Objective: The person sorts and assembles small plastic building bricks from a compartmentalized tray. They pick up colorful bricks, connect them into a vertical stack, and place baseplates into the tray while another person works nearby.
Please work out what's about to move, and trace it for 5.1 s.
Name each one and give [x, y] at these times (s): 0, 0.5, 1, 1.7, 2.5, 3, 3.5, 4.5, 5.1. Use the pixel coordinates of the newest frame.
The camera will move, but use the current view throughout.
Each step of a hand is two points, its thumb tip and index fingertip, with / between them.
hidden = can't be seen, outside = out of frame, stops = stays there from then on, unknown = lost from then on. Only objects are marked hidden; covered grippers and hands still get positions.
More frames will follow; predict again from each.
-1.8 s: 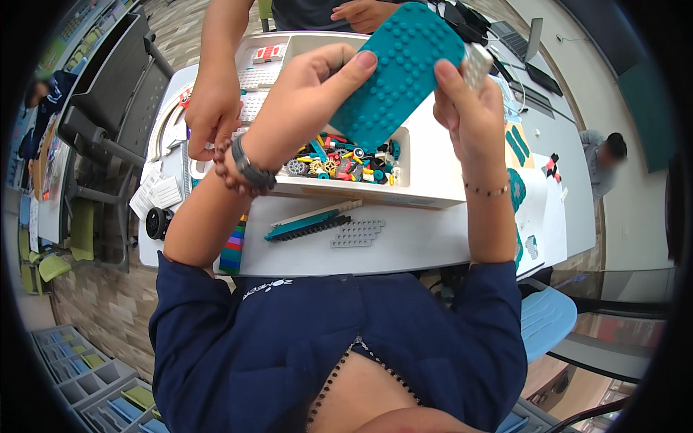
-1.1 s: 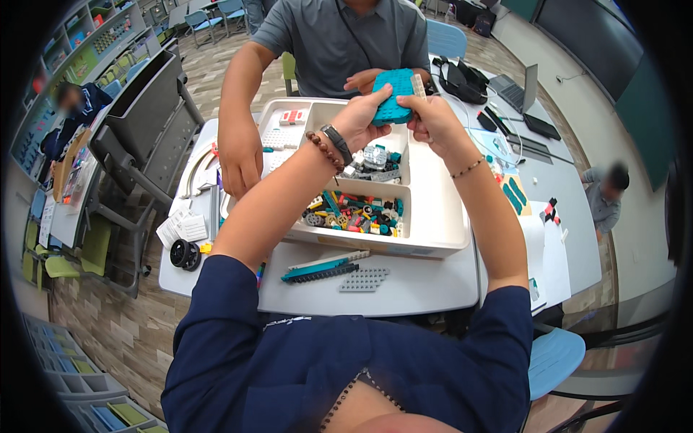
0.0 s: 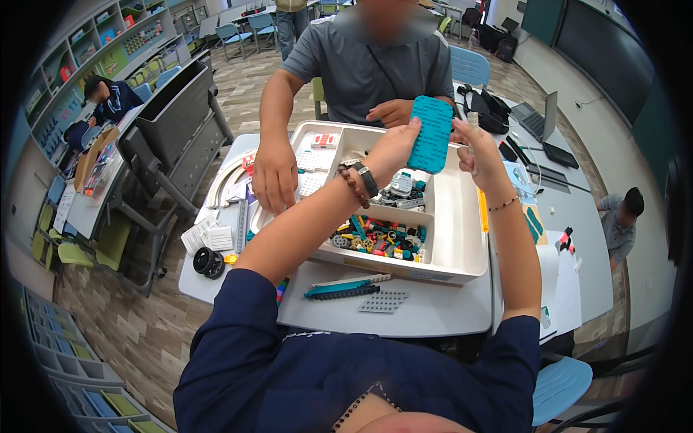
teal rounded baseplate: [430, 134] [476, 121] [493, 119] [455, 188] stops
white perforated brick stack: [472, 121] [514, 131] [512, 146] [527, 143] [491, 160] [442, 193] [454, 176] [491, 224] [500, 168]
black, teal and white long beam stack: [345, 287] [345, 287] [345, 287] [345, 287] [345, 287] [345, 287] [345, 287] [395, 227] [459, 184]
left hand: [418, 116]/[435, 137] [426, 139]/[412, 119] [422, 170]/[407, 127] [424, 184]/[416, 146] [408, 201]/[405, 164] [370, 231]/[376, 189] [341, 276]/[354, 258] [380, 210]/[398, 238] [460, 169]/[454, 182]
right hand: [456, 122]/[450, 129] [492, 119]/[498, 118] [498, 131]/[509, 123] [508, 130]/[519, 126] [472, 166]/[483, 161] [446, 213]/[451, 193] [451, 188]/[455, 175] [465, 234]/[457, 214] [475, 170]/[472, 178]

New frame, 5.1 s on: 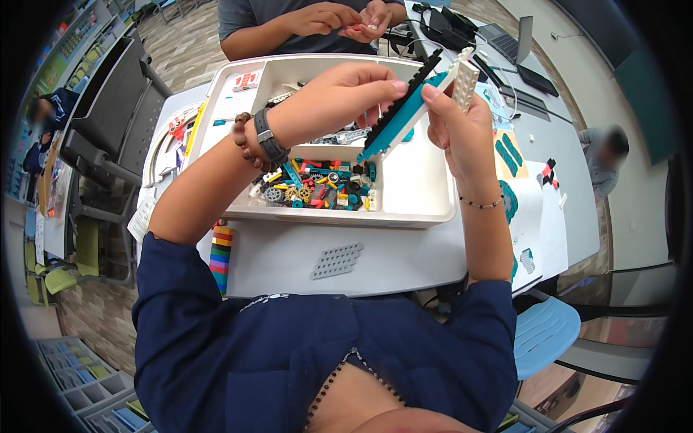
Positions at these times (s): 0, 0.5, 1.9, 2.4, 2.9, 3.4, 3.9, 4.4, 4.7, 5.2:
white perforated brick stack: [465, 86] [450, 87] [451, 90] [438, 91] [450, 84] [454, 82] [442, 83] [456, 90] [459, 93] [466, 91]
black, teal and white long beam stack: [409, 108] [403, 113] [400, 116] [397, 115] [399, 116] [398, 120] [396, 118] [388, 85] [380, 76] [382, 99]
left hand: [405, 88]/[400, 105] [399, 100]/[393, 115] [397, 117]/[392, 115] [397, 110]/[390, 114] [397, 110]/[393, 116] [399, 117]/[394, 117] [399, 116]/[394, 117] [388, 96]/[381, 93] [376, 79]/[377, 85] [387, 91]/[385, 92]
right hand: [427, 89]/[426, 99] [418, 92]/[419, 103] [424, 88]/[415, 95] [408, 97]/[408, 105] [429, 83]/[415, 84] [431, 84]/[417, 81] [424, 87]/[408, 90] [472, 72]/[433, 67] [469, 71]/[438, 70] [473, 71]/[447, 64]

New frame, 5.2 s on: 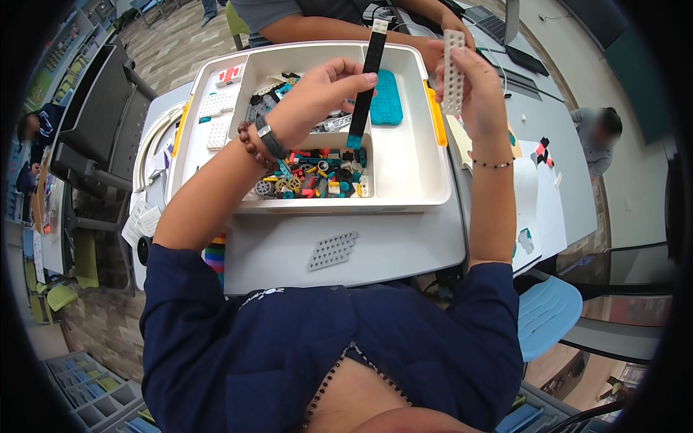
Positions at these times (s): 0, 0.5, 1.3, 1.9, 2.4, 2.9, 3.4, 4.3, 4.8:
white perforated brick stack: [453, 71] [521, 73] [512, 82] [507, 81] [447, 81] [412, 98] [407, 97] [401, 79] hidden
black, teal and white long beam stack: [367, 84] [402, 101] stops
left hand: [371, 76]/[370, 78] [410, 93]/[401, 98] [412, 94]/[399, 85] [405, 124]/[401, 83] [400, 122]/[396, 81] [402, 123]/[396, 84] [405, 126]/[398, 92] [385, 125]/[399, 83] [383, 123]/[395, 88]
right hand: [458, 51]/[432, 45] [533, 53]/[506, 41] [528, 55]/[500, 43] [524, 56]/[496, 44] [442, 66]/[446, 52] [409, 74]/[411, 64] [421, 116]/[422, 106] [415, 102]/[412, 87] [410, 125]/[409, 94]

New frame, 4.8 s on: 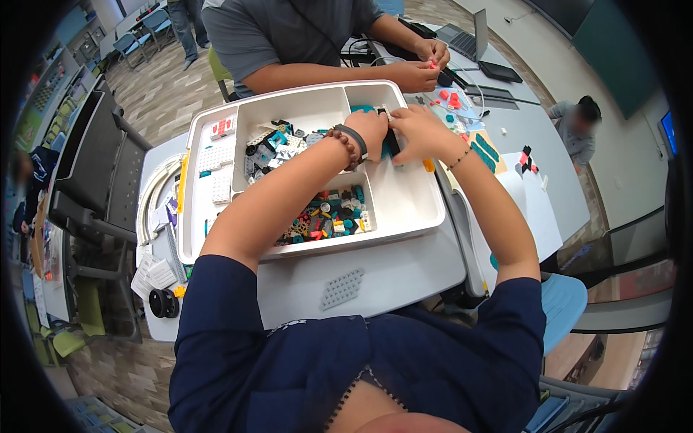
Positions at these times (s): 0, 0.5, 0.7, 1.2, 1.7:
gray perforated brick stack: [342, 289] [342, 289] [342, 289] [382, 252] [436, 197]
left hand: [374, 159]/[380, 123] [377, 146]/[382, 102] [318, 188]/[336, 115] [226, 312]/[223, 270] [240, 295]/[245, 260]
right hand: [399, 159]/[394, 128] [401, 148]/[400, 113] [398, 283]/[379, 256] [327, 301]/[314, 286] [448, 164]/[415, 154]

